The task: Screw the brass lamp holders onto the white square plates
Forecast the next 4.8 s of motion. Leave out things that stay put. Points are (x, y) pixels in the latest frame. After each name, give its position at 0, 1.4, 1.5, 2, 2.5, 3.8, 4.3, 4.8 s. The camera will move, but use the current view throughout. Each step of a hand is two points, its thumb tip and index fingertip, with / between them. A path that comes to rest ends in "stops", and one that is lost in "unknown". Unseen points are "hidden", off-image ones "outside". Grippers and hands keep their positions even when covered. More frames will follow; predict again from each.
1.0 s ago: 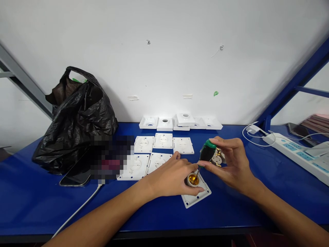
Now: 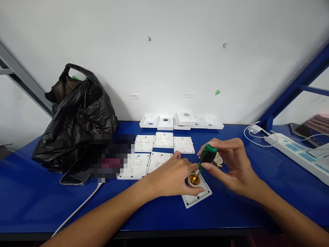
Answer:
right hand: (205, 166)/(210, 146) (205, 164)/(210, 144) (204, 163)/(211, 145) (206, 162)/(203, 141) (204, 163)/(205, 142) (208, 163)/(211, 146) (212, 165)/(217, 150) (211, 163)/(214, 149)

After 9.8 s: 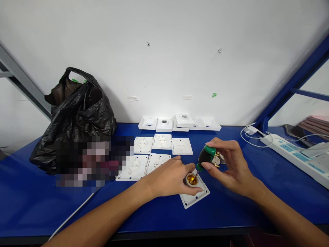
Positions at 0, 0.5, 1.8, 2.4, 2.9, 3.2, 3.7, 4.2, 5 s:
right hand: (205, 165)/(208, 148) (204, 164)/(208, 148) (204, 165)/(207, 147) (204, 165)/(207, 148) (204, 166)/(206, 147) (203, 166)/(206, 146) (203, 166)/(204, 144) (202, 166)/(202, 144) (202, 167)/(201, 143)

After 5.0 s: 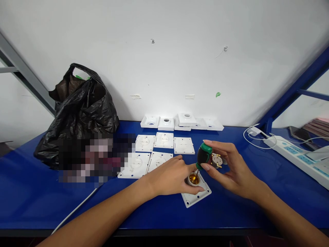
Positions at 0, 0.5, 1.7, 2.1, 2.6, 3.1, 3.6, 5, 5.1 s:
green and black screwdriver: (203, 157) (203, 157) (204, 159) (204, 157) (210, 158) stops
right hand: (205, 166)/(205, 143) (204, 166)/(205, 143) (204, 170)/(207, 146) (205, 164)/(203, 142) (203, 166)/(210, 143) stops

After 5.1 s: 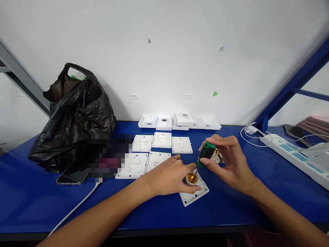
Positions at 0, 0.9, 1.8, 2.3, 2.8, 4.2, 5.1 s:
green and black screwdriver: (205, 155) (212, 158) (224, 142) (200, 140) (207, 148) (234, 127) (232, 129)
brass and ceramic lamp holder: (191, 178) (194, 177) (189, 172) (183, 160) (182, 143) (183, 137) (183, 137)
white square plate: (193, 189) (194, 182) (190, 179) (185, 171) (185, 178) stops
brass and ceramic lamp holder: hidden hidden (204, 158) (204, 158) (204, 158) (204, 158) (194, 159)
left hand: (201, 192)/(191, 177) (203, 191)/(198, 176) (200, 186)/(188, 172) (194, 171)/(180, 163) (190, 147)/(184, 144) (206, 167)/(208, 146) (198, 167)/(200, 153)
right hand: (202, 161)/(207, 143) (208, 166)/(224, 148) (221, 144)/(240, 132) (199, 144)/(202, 136) (211, 141)/(207, 129) (236, 118)/(234, 115) (237, 118)/(235, 117)

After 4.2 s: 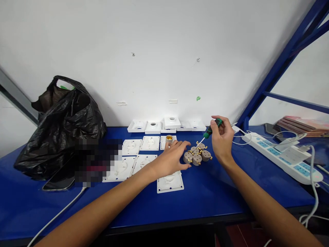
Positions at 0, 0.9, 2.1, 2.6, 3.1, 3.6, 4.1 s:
green and black screwdriver: (211, 129) (209, 131) (205, 132) (199, 129) (194, 132) (197, 131) (197, 131)
white square plate: (170, 179) (170, 179) (170, 179) (172, 179) (172, 176) (176, 181) (172, 172)
brass and ceramic lamp holder: (188, 158) (177, 160) (170, 174) (171, 173) (170, 169) (174, 174) (171, 167)
left hand: (190, 167)/(191, 148) (180, 167)/(183, 154) (173, 183)/(172, 173) (175, 185)/(177, 175) (173, 181)/(179, 168) (178, 186)/(178, 174) (178, 174)/(172, 167)
right hand: (211, 121)/(210, 118) (212, 121)/(211, 120) (207, 123)/(208, 123) (200, 121)/(200, 119) (196, 124)/(198, 123) (200, 122)/(202, 122) (199, 123)/(201, 123)

